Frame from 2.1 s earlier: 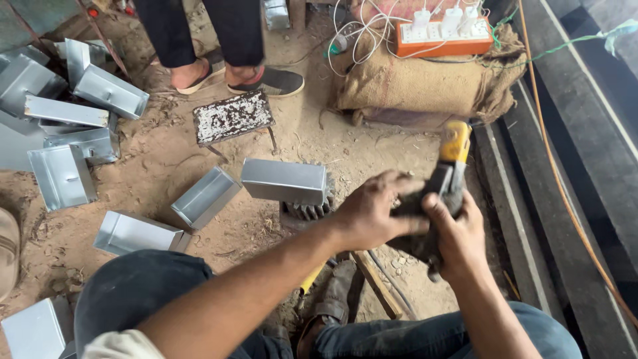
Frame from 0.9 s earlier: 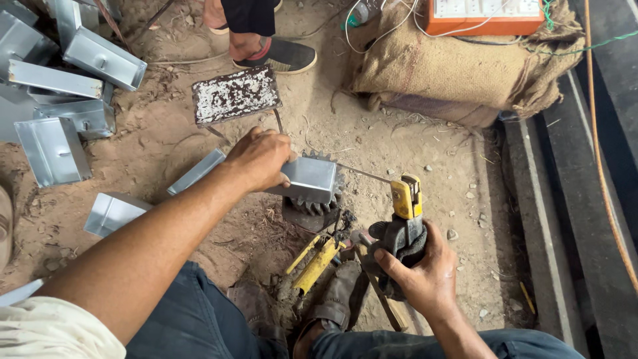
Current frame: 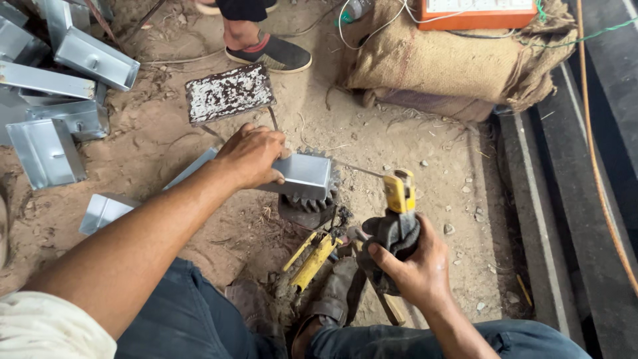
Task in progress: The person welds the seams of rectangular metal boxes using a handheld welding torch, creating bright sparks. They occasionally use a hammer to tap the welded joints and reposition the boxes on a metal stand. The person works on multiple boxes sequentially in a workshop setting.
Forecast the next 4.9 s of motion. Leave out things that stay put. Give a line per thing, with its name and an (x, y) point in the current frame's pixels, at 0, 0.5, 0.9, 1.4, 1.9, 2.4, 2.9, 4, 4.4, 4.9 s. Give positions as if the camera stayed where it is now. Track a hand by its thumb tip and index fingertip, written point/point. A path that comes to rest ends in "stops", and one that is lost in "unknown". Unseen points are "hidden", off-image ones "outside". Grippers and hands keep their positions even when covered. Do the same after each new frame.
yellow and black welding torch with glove wrap: (401, 217) (401, 217) (399, 215) (399, 213) (412, 212) (399, 216) (402, 218) (404, 221) (412, 222) (404, 216)

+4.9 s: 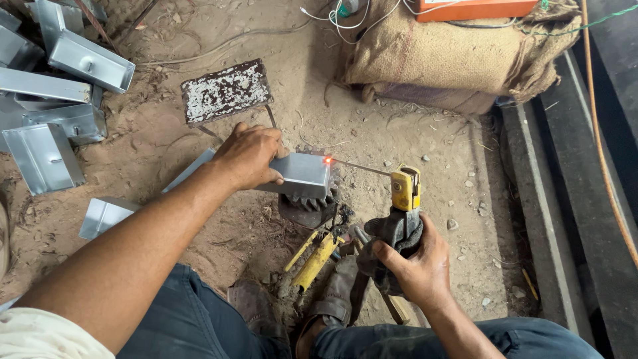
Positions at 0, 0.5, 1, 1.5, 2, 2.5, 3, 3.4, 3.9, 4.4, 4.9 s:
yellow and black welding torch with glove wrap: (405, 214) (406, 217) (414, 220) (405, 222) (404, 222) (424, 219) (410, 223) (407, 222) (416, 227) (420, 219) (433, 215)
left hand: (279, 188)/(283, 162) (281, 180)/(277, 161) (279, 184)/(282, 159) (279, 187)/(283, 157) (279, 183)/(283, 160) (281, 183)/(284, 158) (280, 183)/(283, 158) (279, 181)/(281, 156) (280, 181)/(279, 154) (278, 182)/(282, 155) (273, 184)/(283, 146)
right hand: (373, 244)/(393, 223) (379, 247)/(395, 222) (385, 248)/(397, 229) (378, 253)/(395, 231) (380, 254)/(397, 233) (393, 248)/(403, 226) (384, 256)/(398, 230) (385, 257)/(397, 233) (387, 253)/(401, 228) (391, 246)/(399, 227) (418, 211)/(409, 212)

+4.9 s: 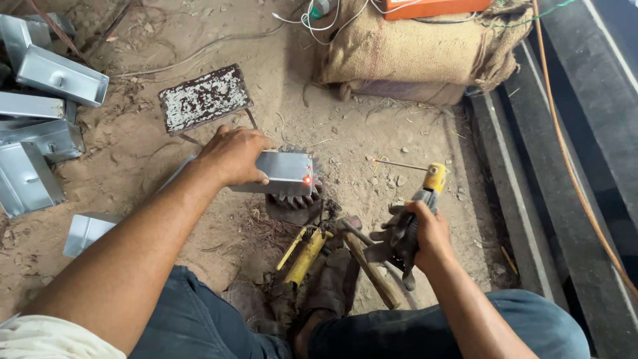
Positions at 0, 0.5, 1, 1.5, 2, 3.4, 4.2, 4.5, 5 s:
yellow and black welding torch with glove wrap: (422, 207) (422, 194) (442, 172) (485, 203) (593, 216) (473, 207) (472, 203) (470, 203) (464, 206)
rectangular sheet-metal box: (271, 173) (273, 171) (273, 171) (272, 153) (262, 179) (279, 164) (276, 155) (274, 156) (278, 161)
left hand: (264, 187)/(272, 149) (263, 186)/(271, 142) (271, 192)/(283, 139) (265, 161)/(275, 112) (257, 190)/(262, 166) (268, 177)/(273, 180) (276, 160)/(276, 170) (273, 161)/(266, 153) (278, 177)/(281, 137)
right hand: (408, 204)/(399, 206) (420, 193)/(398, 195) (447, 173)/(420, 175) (457, 208)/(467, 201) (518, 221)/(569, 212) (439, 225)/(465, 212) (435, 226)/(461, 208) (432, 223)/(459, 208) (429, 228)/(457, 205)

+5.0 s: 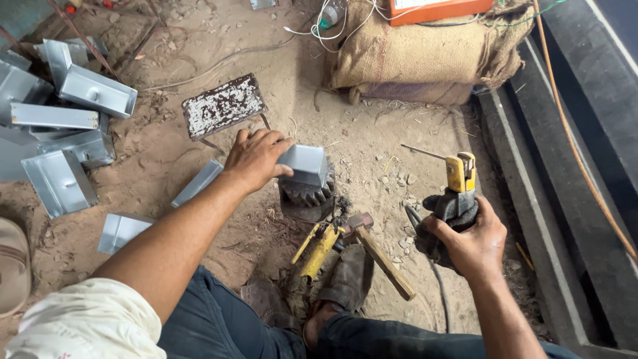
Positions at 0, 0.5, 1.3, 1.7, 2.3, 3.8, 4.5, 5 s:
yellow and black welding torch with glove wrap: (460, 198) (459, 204) (412, 213) (402, 210) (448, 249) (439, 254) stops
rectangular sheet-metal box: (289, 164) (290, 168) (294, 166) (294, 167) (290, 173) (286, 172) (276, 172) (269, 171)
wooden-handled hammer: (380, 256) (380, 256) (380, 256) (380, 256) (380, 256) (382, 251) (392, 199) (301, 257)
left hand: (290, 178)/(291, 142) (289, 176)/(289, 142) (290, 181)/(290, 144) (289, 182)/(290, 146) (282, 184)/(285, 154) (300, 153)/(290, 159) (297, 146)/(293, 150) (293, 140)/(287, 159)
right hand: (430, 221)/(456, 200) (428, 224)/(455, 204) (384, 244)/(402, 226) (376, 243)/(390, 222) (442, 238)/(434, 243) (374, 257)/(375, 252) (393, 228)/(405, 206) (317, 284)/(306, 255)

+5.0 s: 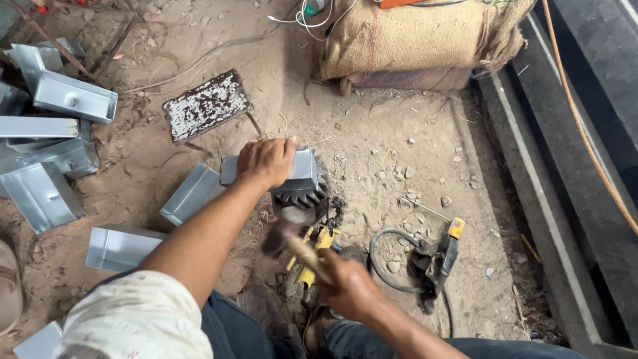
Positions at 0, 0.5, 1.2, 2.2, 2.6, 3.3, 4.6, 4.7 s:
wooden-handled hammer: (307, 259) (292, 228) (321, 251) (338, 169) (330, 188) (368, 257) (363, 241) (363, 241)
left hand: (293, 138)/(287, 158) (303, 143)/(296, 166) (304, 143)/(295, 162) (299, 148)/(289, 169) (298, 146)/(290, 167) (301, 146)/(293, 162) (338, 172)/(333, 158) (336, 162)/(333, 149)
right hand: (325, 286)/(312, 257) (293, 252)/(298, 225) (322, 268)/(326, 247) (354, 195)/(359, 157) (353, 215)/(354, 178) (361, 257)/(374, 240) (426, 241)/(444, 254) (429, 238)/(443, 250)

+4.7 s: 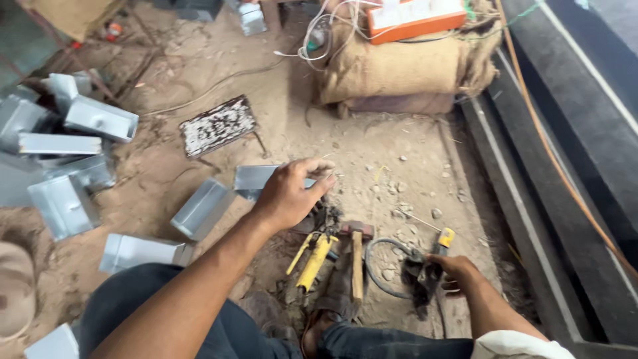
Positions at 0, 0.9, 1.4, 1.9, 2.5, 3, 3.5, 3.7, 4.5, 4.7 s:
yellow and black welding torch with glove wrap: (439, 256) (445, 250) (425, 283) (400, 271) (404, 282) (407, 296) (405, 299) (406, 303) (404, 297) (407, 293)
left hand: (332, 184)/(329, 171) (346, 191)/(345, 190) (422, 283)/(409, 243) (400, 277)/(388, 264) (395, 270)/(382, 260) (397, 270)/(392, 260) (405, 279)/(405, 265) (408, 278)/(402, 264) (407, 282)/(398, 267) (403, 275)/(399, 261)
right hand: (426, 259)/(441, 272) (451, 244)/(453, 249) (426, 229)/(427, 229) (398, 242)/(403, 244) (404, 241)/(403, 242) (416, 250)/(416, 215) (409, 244)/(414, 224) (408, 241)/(424, 214) (407, 240)/(417, 211) (408, 239)/(419, 211)

